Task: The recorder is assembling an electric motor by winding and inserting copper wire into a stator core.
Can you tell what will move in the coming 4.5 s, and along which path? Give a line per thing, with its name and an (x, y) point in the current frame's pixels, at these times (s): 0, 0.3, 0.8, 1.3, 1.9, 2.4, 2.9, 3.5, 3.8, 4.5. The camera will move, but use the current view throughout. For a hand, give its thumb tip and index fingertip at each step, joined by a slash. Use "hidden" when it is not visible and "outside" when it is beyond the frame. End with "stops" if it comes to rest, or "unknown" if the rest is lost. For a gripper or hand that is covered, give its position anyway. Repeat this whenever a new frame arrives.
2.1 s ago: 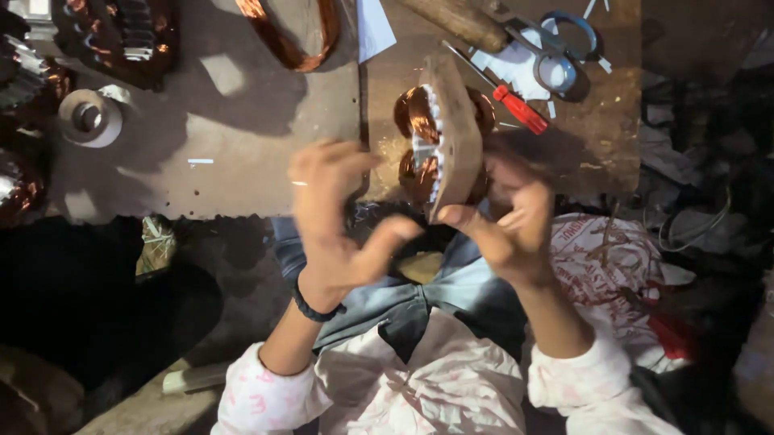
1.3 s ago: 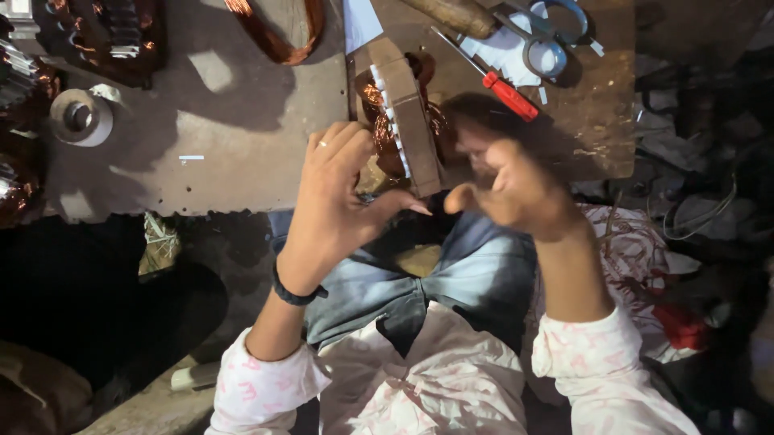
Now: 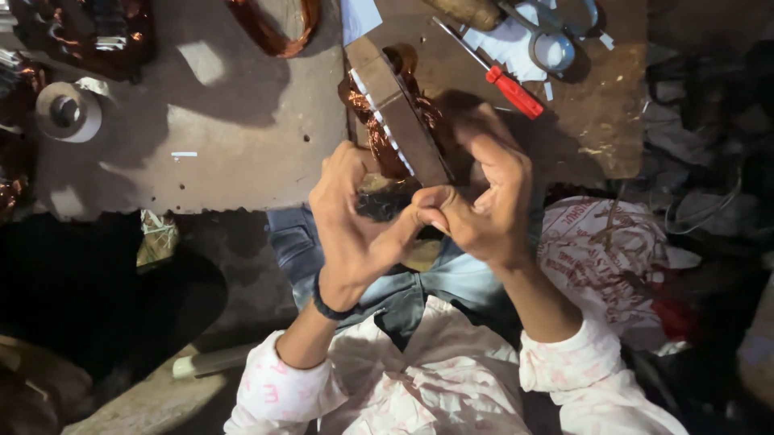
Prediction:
stator core with copper windings: (397, 117) (406, 148) (414, 126) (433, 128) (385, 133) (378, 140) (347, 130) (370, 141) (342, 123) (358, 118)
red-handled screwdriver: (495, 75) (495, 75) (495, 75) (608, 160) (429, 224) (412, 218) (408, 213) (401, 199) (394, 202) (395, 203)
left hand: (442, 207)/(383, 182) (311, 173)/(337, 124) (429, 136)/(408, 72) (505, 146)/outside (409, 152)/(351, 55) (397, 161)/(350, 64) (331, 132)/(303, 70) (362, 137)/(357, 90) (323, 89)/(319, 54) (335, 61)/(335, 34)
right hand: (421, 189)/(440, 142) (425, 229)/(436, 179) (519, 113)/(535, 76) (601, 173)/(597, 141) (437, 236)/(424, 206) (414, 229)/(403, 206) (389, 212)/(403, 207) (379, 191)/(386, 187) (381, 185)/(381, 181) (384, 184)/(385, 175)

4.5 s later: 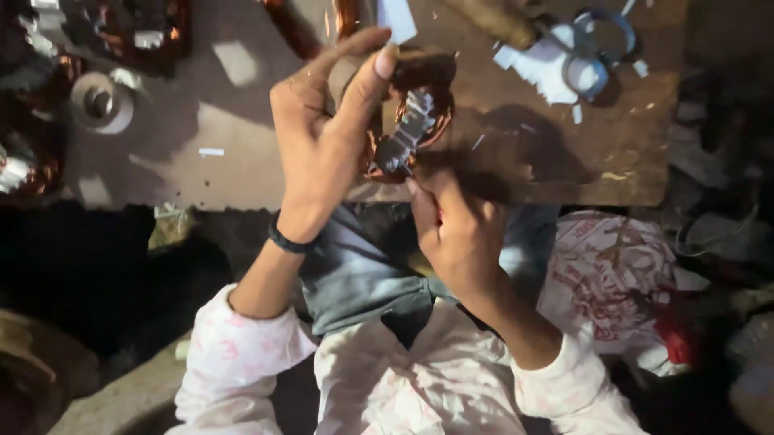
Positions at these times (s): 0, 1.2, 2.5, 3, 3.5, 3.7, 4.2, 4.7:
stator core with copper windings: (397, 114) (442, 93) (431, 102) (430, 110) (396, 100) (409, 102) (416, 109) (384, 104)
red-handled screwdriver: (429, 199) (484, 186) (447, 141) (462, 158) (465, 187) (503, 201) (461, 180) (460, 172)
left hand: (383, 56)/(379, 30) (490, 77)/(450, 87) (462, 90)/(457, 49) (444, 72)/(429, 34) (405, 25)/(399, 26) (433, 45)/(428, 17) (451, 62)/(441, 34) (376, 31)/(388, 26)
right hand: (414, 181)/(416, 172) (455, 183)/(478, 177) (424, 148)/(437, 136) (442, 174)/(447, 151) (462, 187)/(468, 197) (498, 199)/(506, 191) (439, 162)/(445, 156) (449, 158)/(466, 168)

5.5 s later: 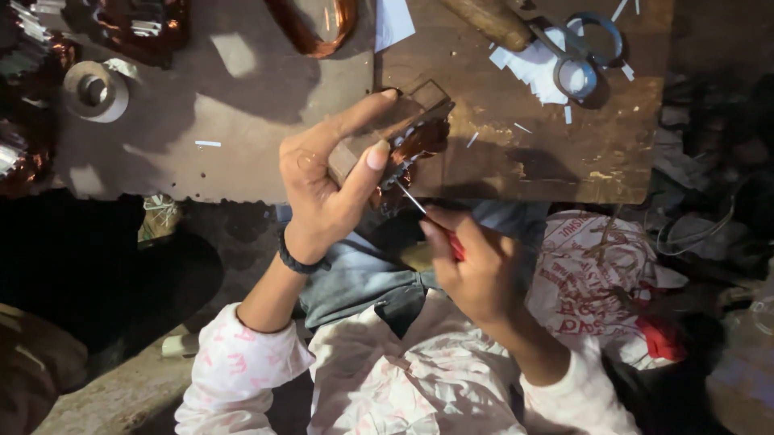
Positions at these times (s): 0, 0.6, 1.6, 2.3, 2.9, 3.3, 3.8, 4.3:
stator core with copper windings: (393, 143) (371, 129) (381, 128) (390, 111) (426, 106) (435, 108) (395, 133) (454, 128)
red-handled screwdriver: (438, 224) (412, 216) (441, 219) (432, 201) (484, 203) (459, 165) (507, 200) (512, 46)
left hand: (381, 146)/(378, 99) (340, 99)/(342, 69) (356, 106)/(360, 74) (372, 56)/(380, 46) (460, 65)/(454, 54) (453, 95)/(416, 95) (394, 126)/(388, 58) (446, 165)/(424, 69)
right hand: (428, 225)/(433, 212) (395, 206)/(405, 211) (424, 216)/(447, 228) (409, 185)/(414, 172) (474, 199)/(487, 204) (422, 169)/(438, 156) (514, 212)/(525, 206) (531, 98)/(510, 50)

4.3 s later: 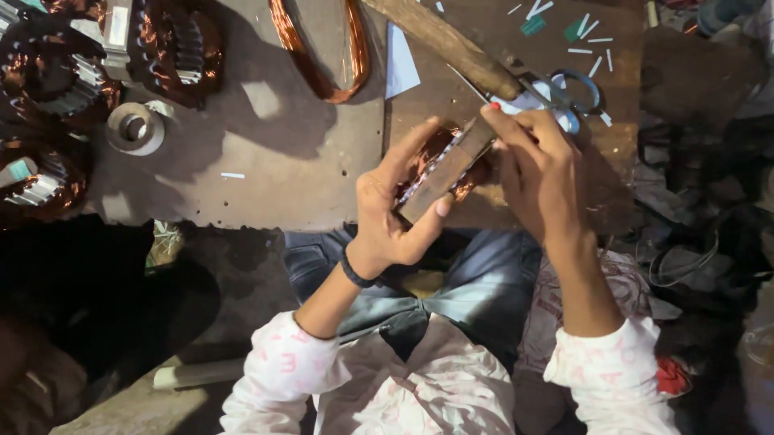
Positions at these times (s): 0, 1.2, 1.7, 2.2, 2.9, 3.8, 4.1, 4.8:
stator core with copper windings: (445, 170) (476, 175) stops
loop of copper wire: (322, 42) hidden (415, 92) (727, 182) (631, 283) (552, 188) (557, 200) (527, 192)
right hand: (508, 147)/(487, 109) (559, 132)/(564, 109) (709, 77)/(691, 78) outside/(753, 260) (592, 290)/(650, 263) (500, 209)/(550, 169) (495, 207)/(541, 165) (494, 204)/(494, 188)

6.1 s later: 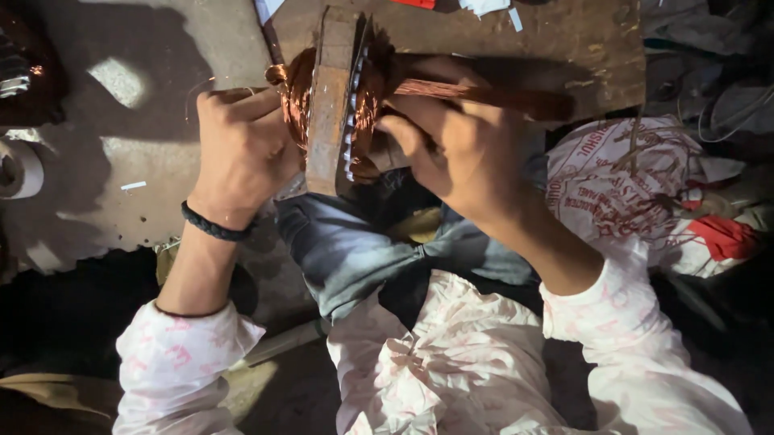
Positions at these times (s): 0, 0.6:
left hand: (307, 119)/(303, 119) (288, 119)/(304, 113)

